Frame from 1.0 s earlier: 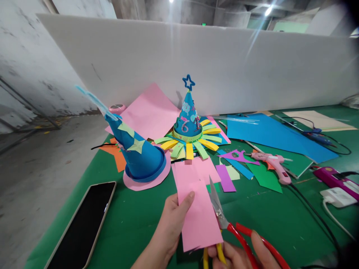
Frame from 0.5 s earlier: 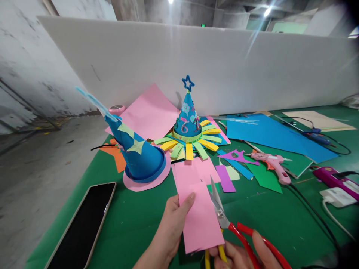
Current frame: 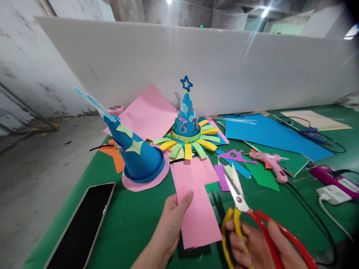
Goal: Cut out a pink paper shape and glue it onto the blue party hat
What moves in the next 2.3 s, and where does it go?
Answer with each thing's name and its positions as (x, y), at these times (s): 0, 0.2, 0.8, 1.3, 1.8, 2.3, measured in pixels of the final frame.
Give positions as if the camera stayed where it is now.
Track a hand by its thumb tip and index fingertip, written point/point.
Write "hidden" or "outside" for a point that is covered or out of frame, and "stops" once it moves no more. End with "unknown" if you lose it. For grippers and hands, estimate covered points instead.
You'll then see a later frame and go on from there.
scissors with red and yellow handles: (244, 211) (261, 196) (265, 202) stops
pink paper rectangle: (199, 215) (196, 207) (189, 200) (189, 188) (178, 201) (172, 196)
pink paper rectangle: hidden hidden hidden hidden (207, 166) (202, 174)
left hand: (193, 191)/(200, 196) (189, 188)/(196, 192) (183, 187)/(188, 184) (177, 182)/(183, 176) (170, 197)/(172, 188) (165, 197)/(168, 184)
right hand: (266, 217)/(229, 229) (259, 213)/(258, 192) (207, 206)/(211, 188) (205, 179)/(207, 188) (220, 165)/(216, 158) (185, 214)/(179, 214)

